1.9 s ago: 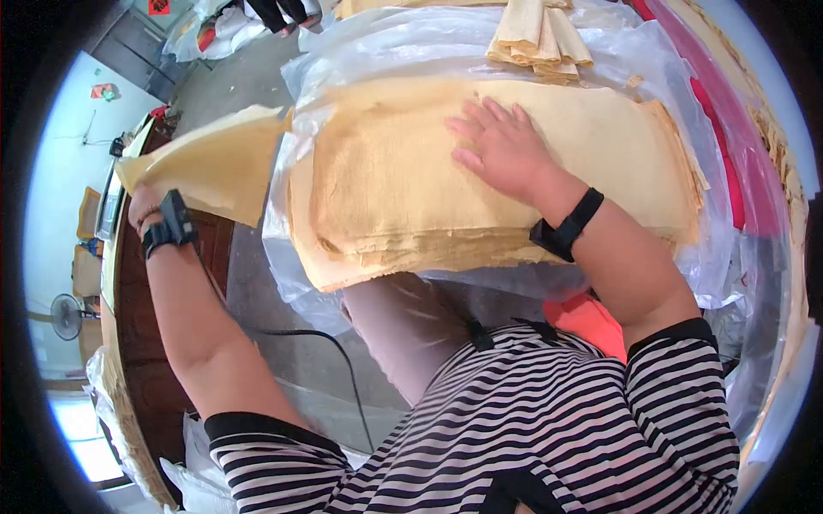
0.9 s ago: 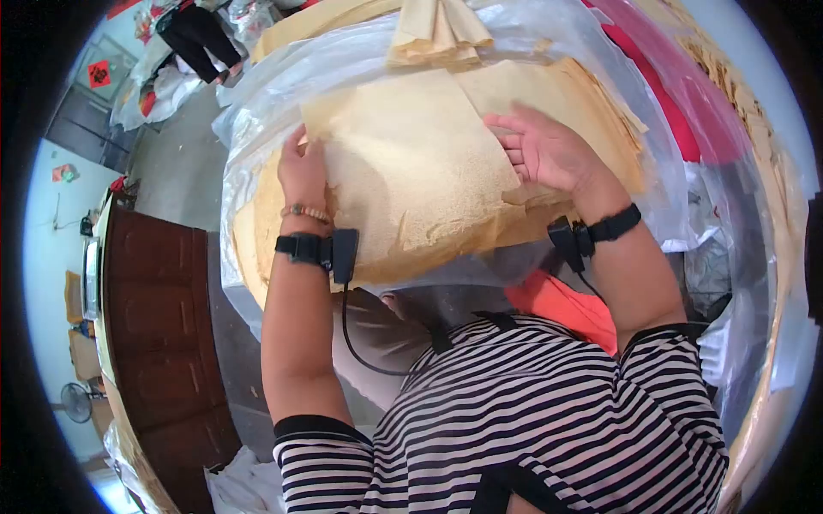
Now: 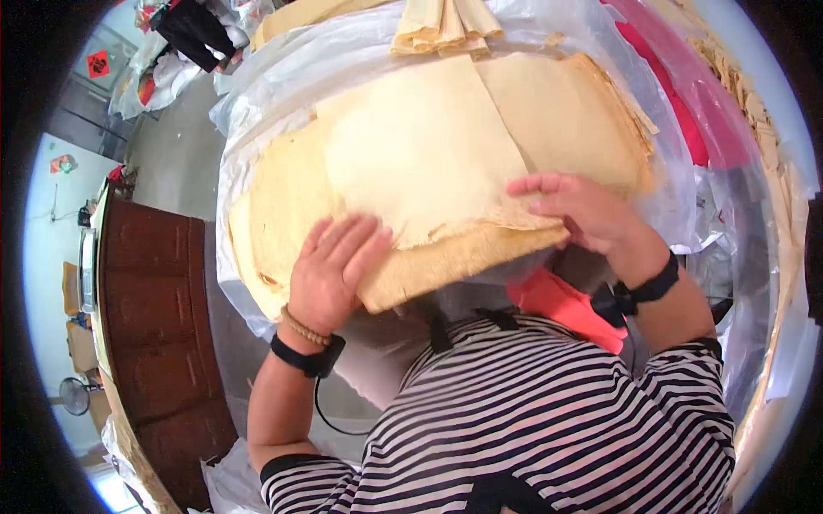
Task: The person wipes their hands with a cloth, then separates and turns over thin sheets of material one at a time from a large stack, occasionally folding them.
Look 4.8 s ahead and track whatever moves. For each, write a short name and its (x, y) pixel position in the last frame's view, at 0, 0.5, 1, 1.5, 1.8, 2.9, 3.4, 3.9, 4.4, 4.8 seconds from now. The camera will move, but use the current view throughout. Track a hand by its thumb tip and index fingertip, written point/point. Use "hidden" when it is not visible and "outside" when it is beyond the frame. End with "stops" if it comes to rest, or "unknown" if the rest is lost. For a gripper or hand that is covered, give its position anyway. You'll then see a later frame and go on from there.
thin yellow sheet: (431, 167) (416, 162) (413, 158) (430, 165) (423, 157) (385, 14) (391, 18) stops
thin yellow sheet: (547, 116) (547, 116) (547, 116) (547, 116) (547, 116) (547, 116) (547, 116) (547, 116) (617, 124) (609, 100)
left hand: (372, 272)/(382, 231) (356, 194)/(350, 194) (397, 220)/(390, 162) (344, 216)/(353, 211) (338, 181)/(332, 182) (364, 13)/(352, 20) (445, 190)/(457, 152) (614, 184)/(620, 166) (616, 175)/(619, 164) (621, 138)/(617, 122)
right hand: (529, 204)/(509, 191) (499, 192)/(490, 147) (487, 190)/(466, 154) (514, 140)/(505, 132) (492, 109)/(506, 113) (587, 171)/(588, 138) (644, 199)/(634, 185) (655, 200)/(637, 187) (653, 200)/(633, 184) (651, 178)/(635, 152)

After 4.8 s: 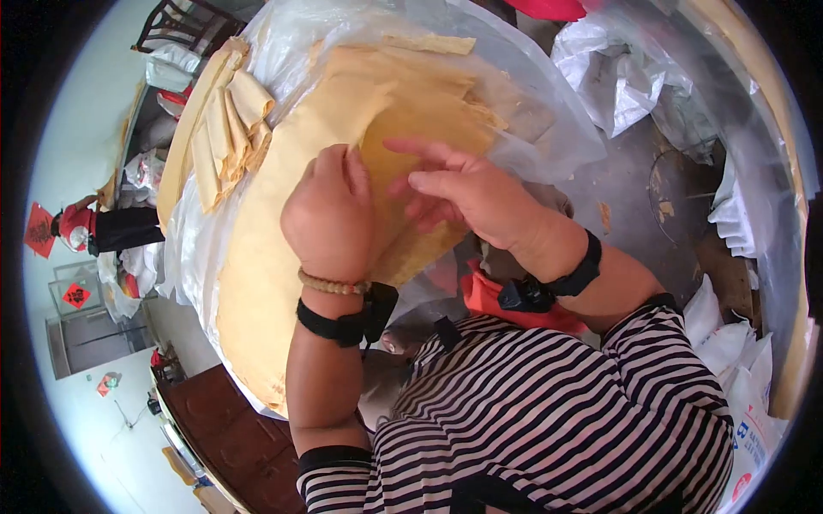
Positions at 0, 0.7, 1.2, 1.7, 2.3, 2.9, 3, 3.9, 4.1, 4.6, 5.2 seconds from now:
thin yellow sheet: (302, 154) (291, 153) (318, 162) (333, 137) (340, 129) (340, 123) (333, 114) (307, 124) (304, 139) (304, 149) (300, 145)
left hand: (359, 162)/(343, 147) (273, 137)/(277, 152) (315, 162)/(318, 174) (344, 165)/(342, 165) (333, 144)/(329, 144) (330, 137)/(319, 143) (338, 142)/(328, 144) (337, 156)/(331, 143) (325, 179)/(323, 169) (316, 194)/(317, 180) (307, 207)/(308, 188)
right hand: (415, 179)/(388, 155) (334, 185)/(329, 173) (351, 149)/(357, 132) (378, 147)/(380, 157) (388, 134)/(397, 157) (353, 199)/(354, 192) (358, 187)/(361, 185) (333, 171)/(341, 165) (328, 166)/(336, 158) (317, 174)/(321, 163) (306, 161)/(309, 145)

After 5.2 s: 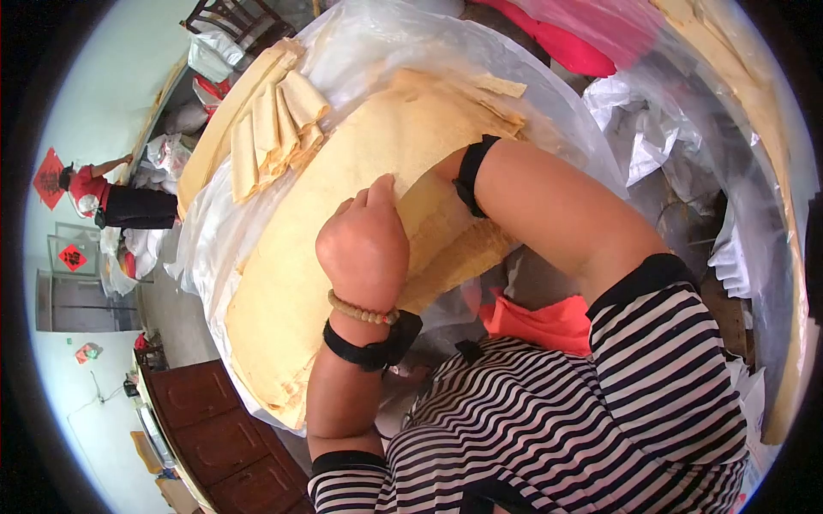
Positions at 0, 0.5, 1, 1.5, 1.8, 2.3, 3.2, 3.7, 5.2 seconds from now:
thin yellow sheet: (373, 148) (361, 146) (334, 182) (328, 183) (331, 201) (325, 201) (254, 277) (268, 305) (197, 368)
left hand: (384, 201)/(387, 184) (386, 202)/(387, 177) (301, 178)/(304, 187) (273, 172)/(281, 175) (269, 202)/(276, 192) (248, 214)/(255, 213) (176, 355)/(179, 345) (239, 382)/(245, 379) (185, 406)/(185, 389)
right hand: (376, 164)/(375, 151) (377, 158)/(373, 139) (372, 174)/(370, 144) (353, 165)/(359, 160) (347, 160)/(354, 153) (357, 161)/(353, 148) (351, 235)/(339, 211) (331, 246)/(340, 223) (255, 397)/(248, 381)

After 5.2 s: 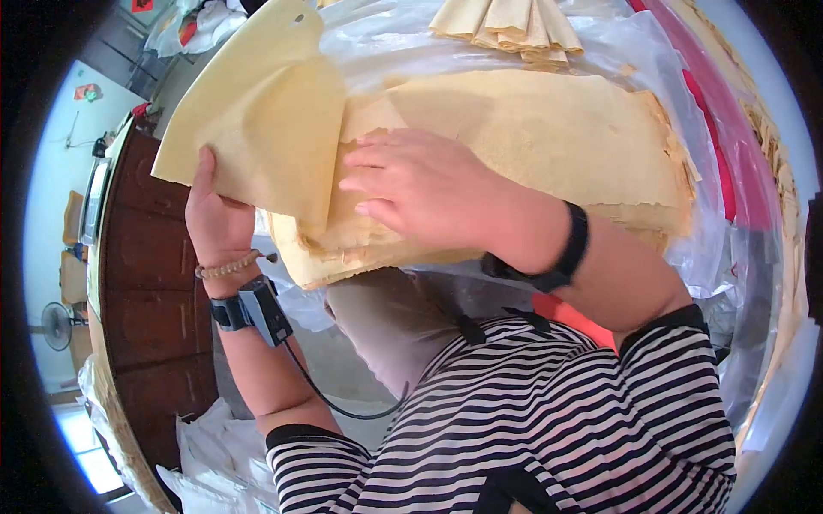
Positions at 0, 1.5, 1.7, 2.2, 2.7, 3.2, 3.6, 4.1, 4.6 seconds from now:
thin yellow sheet: (264, 122) (516, 174) (482, 131) (446, 131) (445, 133) (490, 153) (512, 42) (499, 143) (496, 167)
left hand: (196, 157)/(213, 138) (428, 207)/(429, 201) (409, 142)/(407, 153) (394, 190)/(349, 146) (385, 184)/(384, 162) (434, 208)/(422, 184) (502, 241)/(512, 218) (476, 227)/(477, 186) (435, 231)/(448, 205)
right hand: (376, 210)/(369, 183) (590, 179)/(594, 177) (563, 113)/(571, 125) (527, 116)/(523, 76) (543, 119)/(553, 102) (508, 169)/(497, 171) (581, 128)/(555, 72) (565, 188)/(565, 147) (588, 179)/(584, 168)

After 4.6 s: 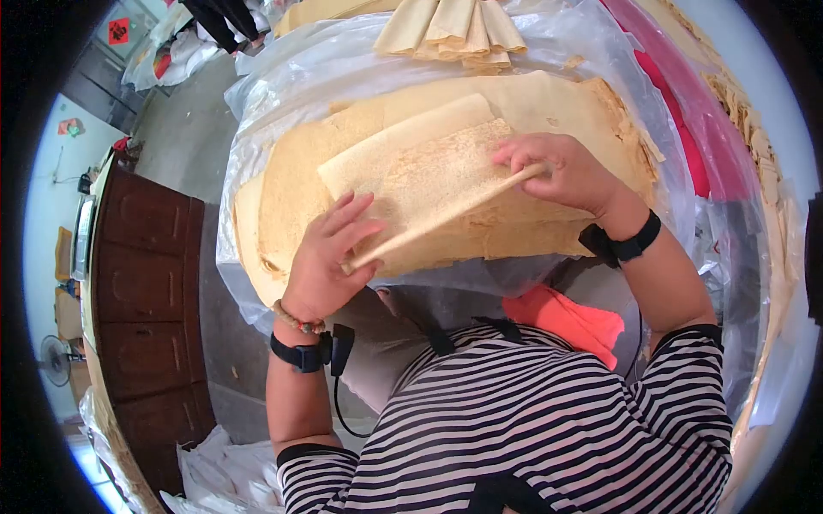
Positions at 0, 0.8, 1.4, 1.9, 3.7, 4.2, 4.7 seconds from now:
thin yellow sheet: (424, 177) (420, 158) (410, 135) (409, 38) stops
thin yellow sheet: (302, 167) (302, 167) (302, 167) (302, 167) (293, 137) (299, 88) hidden
left hand: (369, 245)/(377, 219) (355, 176)/(349, 146) (373, 135)/(365, 136) (397, 36)/(385, 26) (280, 241)/(272, 222) (311, 170)/(297, 147) (315, 170)/(302, 147)
right hand: (521, 175)/(516, 165) (465, 110)/(484, 110) (476, 154)/(469, 115) (542, 217)/(539, 176) (295, 117)/(292, 113) (232, 26)/(250, 22) unknown

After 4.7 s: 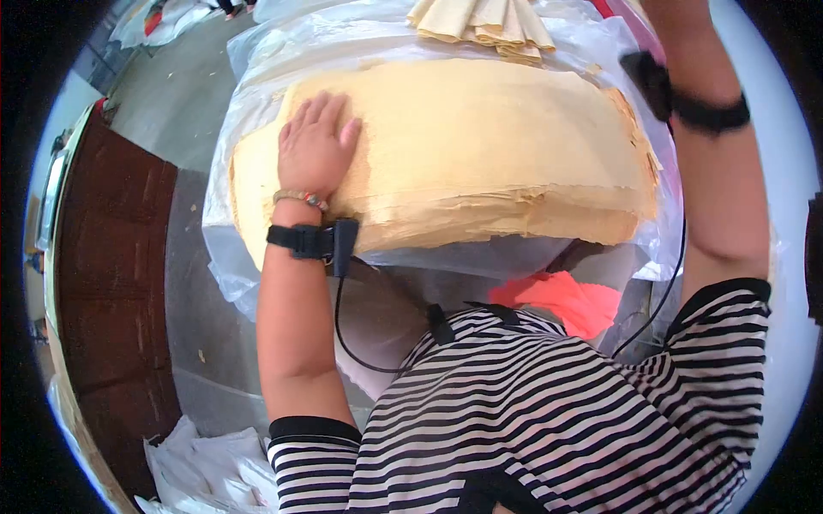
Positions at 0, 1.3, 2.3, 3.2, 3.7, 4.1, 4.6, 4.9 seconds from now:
thin yellow sheet: (424, 128) (424, 128) (424, 128) (396, 115) (399, 112) (377, 110) (334, 111) (309, 119)
left hand: (351, 123)/(337, 96) (552, 183)/(563, 157) (448, 182)/(440, 176) (373, 134)/(361, 143) (349, 163)/(348, 145) (393, 198)/(390, 178) (349, 162)/(346, 168) (362, 181)/(350, 176)

